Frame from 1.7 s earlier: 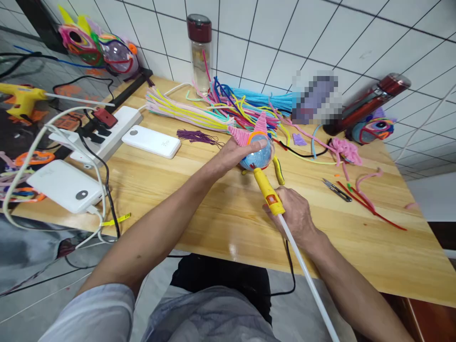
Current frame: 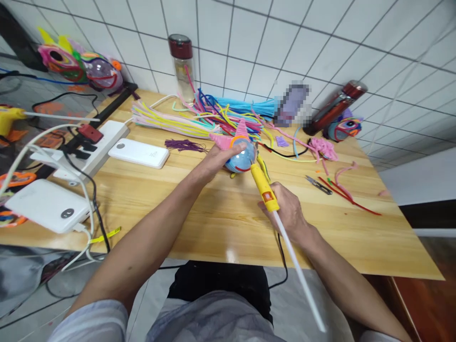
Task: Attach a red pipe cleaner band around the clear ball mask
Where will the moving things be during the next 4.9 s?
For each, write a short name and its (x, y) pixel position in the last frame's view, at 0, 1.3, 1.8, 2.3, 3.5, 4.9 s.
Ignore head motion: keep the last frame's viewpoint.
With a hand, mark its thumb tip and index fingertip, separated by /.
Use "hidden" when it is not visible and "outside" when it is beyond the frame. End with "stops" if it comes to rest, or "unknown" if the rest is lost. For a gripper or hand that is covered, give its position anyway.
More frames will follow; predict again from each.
clear ball mask with pink ears: (241, 156) (240, 148) (248, 155) (251, 144) (255, 154) (257, 157)
yellow hot glue gun: (265, 188) (253, 195) stops
long red pipe cleaner: (354, 202) (362, 206) (299, 159) (290, 163) (288, 170) (285, 173)
left hand: (250, 143)/(244, 147) (238, 126)/(239, 134) (249, 135)/(249, 143) (267, 164)/(251, 133) (267, 174)/(257, 137) (266, 175)/(261, 139)
right hand: (261, 198)/(264, 199) (327, 180)/(323, 185) (282, 155)/(286, 158) (273, 156)/(275, 161) (270, 165)/(271, 170) (267, 167)/(272, 171)

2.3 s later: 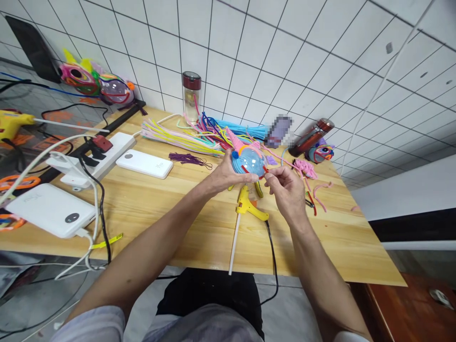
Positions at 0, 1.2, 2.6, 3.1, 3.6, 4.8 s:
clear ball mask with pink ears: (249, 162) (250, 171) stops
long red pipe cleaner: (279, 180) (278, 185) (275, 187) (275, 187) (274, 189) (264, 183)
left hand: (262, 179)/(248, 153) (260, 187)/(252, 156) (259, 188)/(256, 159) (260, 189)/(255, 160) (261, 188)/(256, 160) (256, 190)/(252, 160)
right hand: (266, 173)/(267, 177) (263, 180)/(264, 184) (261, 182)/(264, 186) stops

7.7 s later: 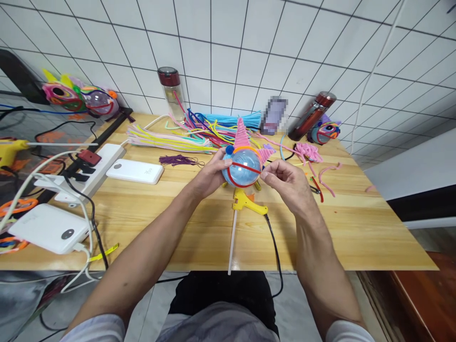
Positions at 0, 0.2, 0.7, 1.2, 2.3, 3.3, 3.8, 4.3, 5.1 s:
clear ball mask with pink ears: (243, 166) (243, 165) (239, 162) (237, 162) (237, 159) (240, 160) stops
left hand: (235, 160)/(235, 150) (233, 158)/(236, 148) (226, 153)/(232, 146) (220, 152)/(223, 154) (219, 154)/(223, 144) (227, 158)/(228, 138) (230, 163)/(229, 139) (226, 155)/(229, 140) (230, 156)/(232, 141)

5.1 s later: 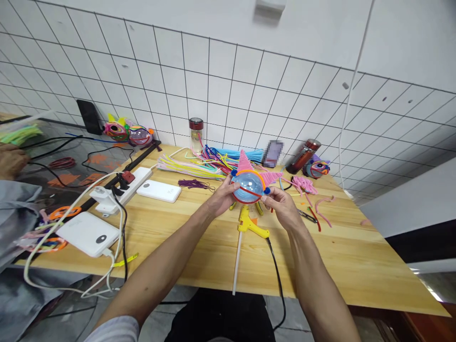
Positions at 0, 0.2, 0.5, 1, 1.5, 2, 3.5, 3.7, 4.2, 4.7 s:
clear ball mask with pink ears: (249, 186) (249, 186) (247, 185) (247, 186) (246, 187) (245, 187) (242, 183) (242, 185) (245, 187) (238, 182)
left hand: (241, 183)/(241, 172) (242, 183)/(240, 176) (247, 190)/(240, 179) (250, 190)/(240, 180) (250, 189)/(241, 182) (250, 190)/(240, 181) (251, 193)/(233, 176) (252, 196)/(233, 176) (253, 199)/(232, 174) (248, 193)/(223, 172)

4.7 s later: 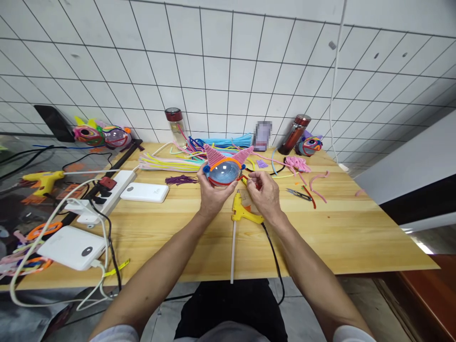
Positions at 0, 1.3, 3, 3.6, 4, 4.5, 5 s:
clear ball mask with pink ears: (224, 172) (196, 135) (197, 109) (206, 115) (204, 116) (220, 121) (227, 120)
long red pipe cleaner: (244, 176) (226, 136) (223, 109) (231, 118) (229, 115) (244, 120) (249, 120)
yellow and green pliers: (244, 181) (236, 181) (253, 159) (274, 166) (249, 157) (248, 143) (248, 135)
left hand: (237, 182)/(207, 163) (214, 143)/(178, 130) (211, 116)/(181, 103) (219, 119)/(192, 108) (220, 122)/(186, 112) (237, 128)/(195, 114) (242, 129)/(206, 112)
right hand: (249, 180)/(247, 178) (247, 187)/(249, 183) (266, 179)/(257, 181) (281, 188)/(268, 187) (247, 180)/(243, 179) (244, 168)/(246, 153) (243, 162)/(244, 151)

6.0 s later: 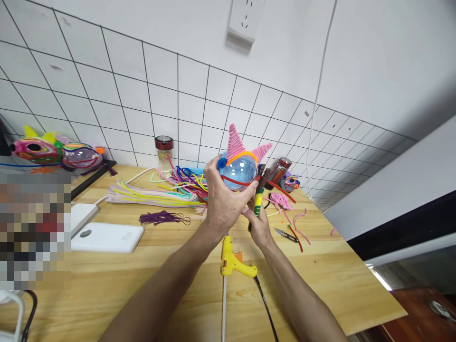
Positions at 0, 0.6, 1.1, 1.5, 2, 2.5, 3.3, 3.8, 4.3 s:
long red pipe cleaner: (255, 180) (257, 182) (257, 182) (258, 183) (262, 183) stops
right hand: (241, 205)/(240, 189) (244, 205)/(241, 195) (244, 205)/(245, 202) (247, 205)/(248, 203) (252, 206)/(254, 205) (252, 205)/(251, 201) (252, 207)/(247, 196) (251, 208)/(247, 194) (251, 207)/(247, 204)

